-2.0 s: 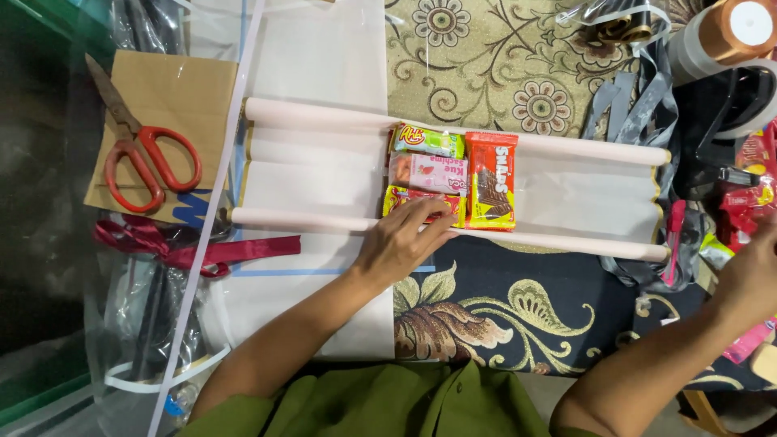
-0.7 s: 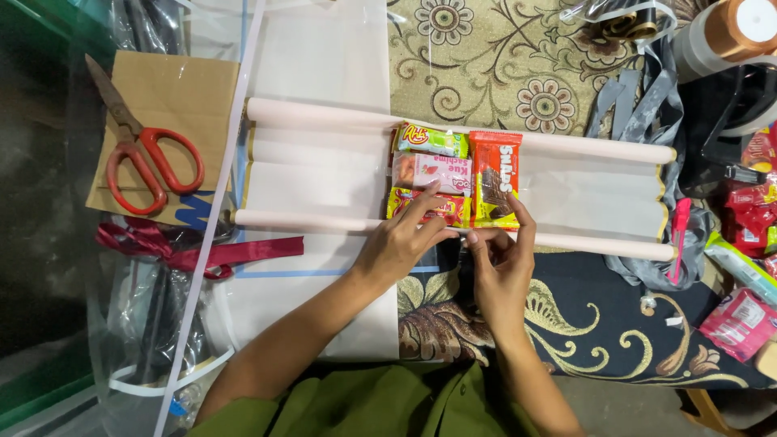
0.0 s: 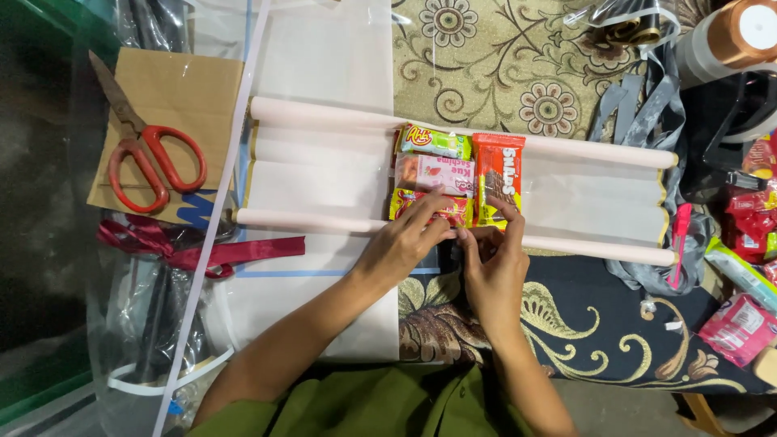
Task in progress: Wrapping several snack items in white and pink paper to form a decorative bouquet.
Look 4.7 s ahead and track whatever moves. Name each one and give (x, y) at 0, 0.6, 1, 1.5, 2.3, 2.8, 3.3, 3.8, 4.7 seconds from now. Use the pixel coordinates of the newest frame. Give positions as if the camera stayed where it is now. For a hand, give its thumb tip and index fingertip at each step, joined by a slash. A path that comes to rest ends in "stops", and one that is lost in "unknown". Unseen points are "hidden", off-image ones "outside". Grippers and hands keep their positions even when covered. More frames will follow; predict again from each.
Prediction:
snack bouquet in pale pink paper: (461, 181) (461, 183) (460, 182) (460, 182) (459, 181) (459, 182) (460, 183) (459, 182) (506, 181)
left hand: (453, 232)/(442, 227) (456, 228)/(447, 228) (455, 225)/(452, 223) (450, 224)/(452, 221) (454, 224)/(448, 222) (455, 225)/(447, 223) (451, 226)/(450, 218) (444, 262)/(440, 250) (482, 255)/(472, 213)
right hand: (460, 233)/(489, 200) (463, 235)/(490, 204) (461, 243)/(491, 217) (460, 245)/(488, 223) (456, 235)/(483, 222) (455, 240)/(485, 222) (463, 245)/(504, 222) (485, 132)/(485, 128) (564, 140)/(577, 155)

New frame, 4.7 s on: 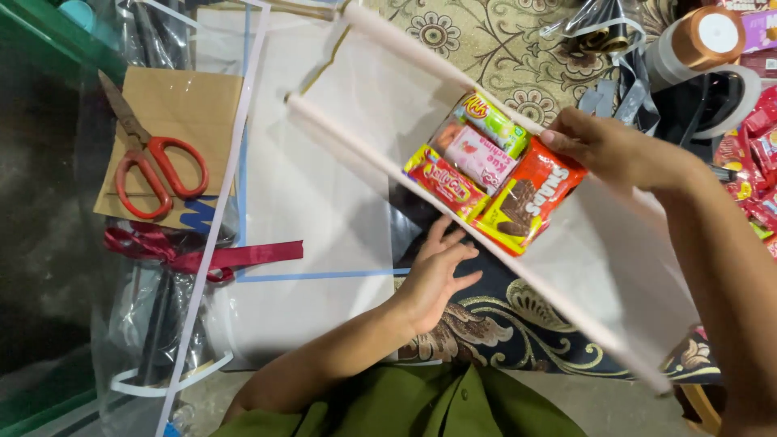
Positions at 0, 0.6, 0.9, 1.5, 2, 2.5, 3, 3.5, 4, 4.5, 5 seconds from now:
snack bouquet in pale pink paper: (492, 180) (444, 155) (442, 154) (442, 154) (443, 160) stops
left hand: (471, 248)/(461, 211) (403, 179)/(388, 135) (407, 228)/(375, 175) (399, 269)/(390, 218) (411, 286)/(389, 224) (435, 256)/(444, 208) (468, 213)/(486, 199) (419, 213)/(415, 178) (386, 239)/(399, 186) (383, 234)/(398, 193) (392, 202)/(392, 196)
right hand: (543, 139)/(556, 153) (486, 172)/(488, 157) (471, 219)/(501, 187) (462, 285)/(481, 235) (447, 296)/(481, 242) (467, 259)/(507, 213) (494, 240)/(501, 196) (469, 261)/(497, 204) (464, 270)/(493, 212) (472, 274)/(491, 215) (467, 277)/(488, 217)

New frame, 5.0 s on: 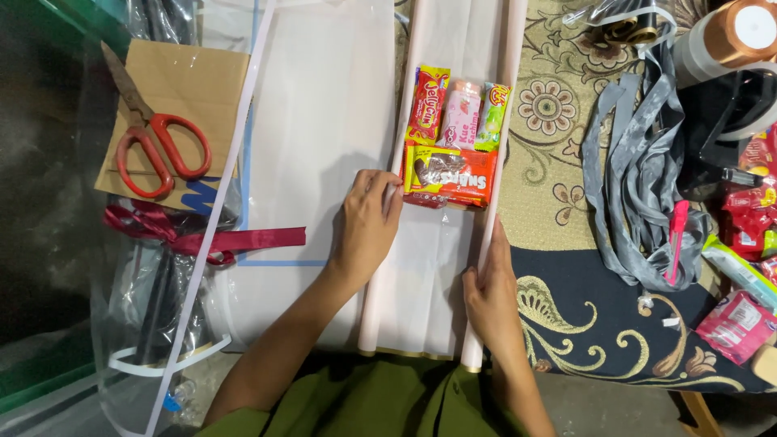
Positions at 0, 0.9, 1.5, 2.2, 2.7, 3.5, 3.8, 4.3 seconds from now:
left hand: (399, 191)/(399, 184) (400, 190)/(396, 173) (408, 190)/(393, 177) (401, 223)/(394, 171) (417, 226)/(403, 212) (429, 248)/(410, 207) (424, 233)/(419, 202) (432, 245)/(423, 208)
right hand: (473, 272)/(498, 211) (420, 214)/(414, 168) (464, 250)/(504, 198) (465, 261)/(496, 200) (453, 246)/(464, 220) (441, 245)/(451, 220) (453, 251)/(454, 220) (447, 266)/(440, 214)

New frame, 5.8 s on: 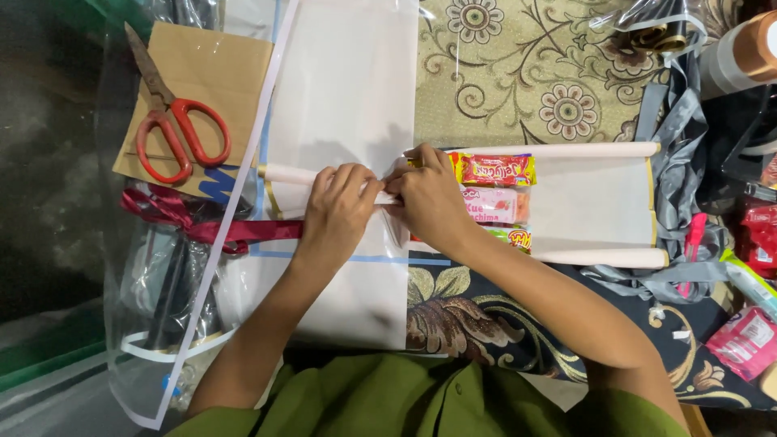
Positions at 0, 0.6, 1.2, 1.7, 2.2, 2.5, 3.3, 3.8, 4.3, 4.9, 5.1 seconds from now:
snack bouquet in pale pink paper: (474, 204) (467, 203) (472, 203) (468, 199) (437, 166) (447, 162) (460, 161) (460, 153) (464, 151) (459, 162) (462, 161)
left hand: (374, 202)/(377, 188) (375, 193)/(379, 190) (384, 198)/(390, 197) (383, 226)/(391, 222) (376, 224)/(377, 222) (417, 243)/(414, 230) (438, 231)/(458, 219) (446, 228)/(459, 216) (454, 222)/(468, 236) (456, 226)/(470, 232) (455, 234)/(468, 236)
right hand: (390, 209)/(389, 195) (453, 274)/(427, 159) (448, 263)/(444, 163) (462, 263)/(428, 175) (460, 223)/(498, 205) (458, 231)/(485, 191) (474, 239)/(464, 223) (475, 250)/(467, 216) (483, 251)/(476, 215) (496, 232)/(494, 242) (484, 232)/(452, 225)

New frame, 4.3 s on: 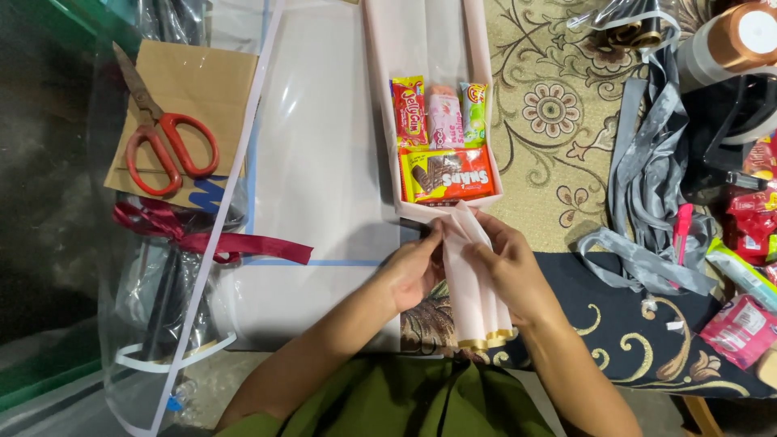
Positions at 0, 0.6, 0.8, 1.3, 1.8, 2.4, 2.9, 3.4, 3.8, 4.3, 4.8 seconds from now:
left hand: (440, 223)/(456, 237) (443, 228)/(457, 233) (443, 235)/(456, 237) (438, 224)/(456, 228) (433, 228)/(442, 226) (439, 234)/(451, 229) stops
right hand: (466, 250)/(459, 215) (476, 231)/(476, 240) (467, 231)/(434, 226) (426, 234)/(425, 210) (438, 222)/(433, 213) (437, 224)/(437, 215) (477, 202)/(472, 188) outside/(775, 152) (771, 117)/(744, 152) outside/(755, 189) (727, 198)/(716, 214)

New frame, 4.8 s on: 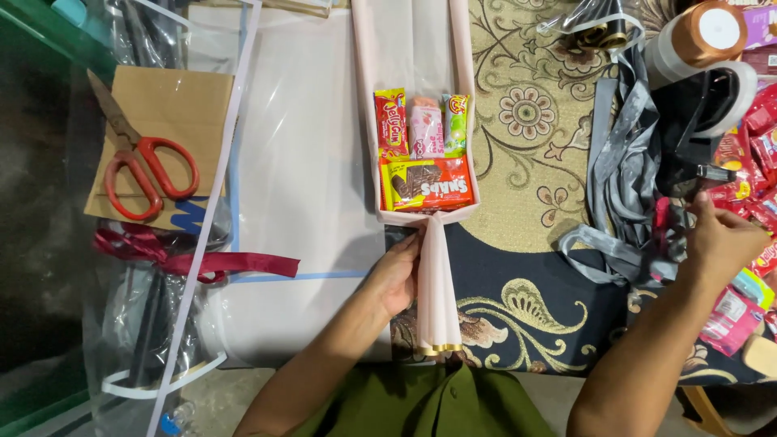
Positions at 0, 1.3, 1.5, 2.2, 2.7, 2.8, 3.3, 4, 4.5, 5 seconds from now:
right hand: (702, 191)/(693, 207) (421, 227)/(435, 230) (422, 225)/(430, 227) (419, 216)/(414, 214) (419, 203)/(419, 205) (420, 208)/(422, 210) (421, 211)/(427, 198) (429, 211)/(436, 216) (446, 210)/(453, 220) (451, 231)/(448, 237)

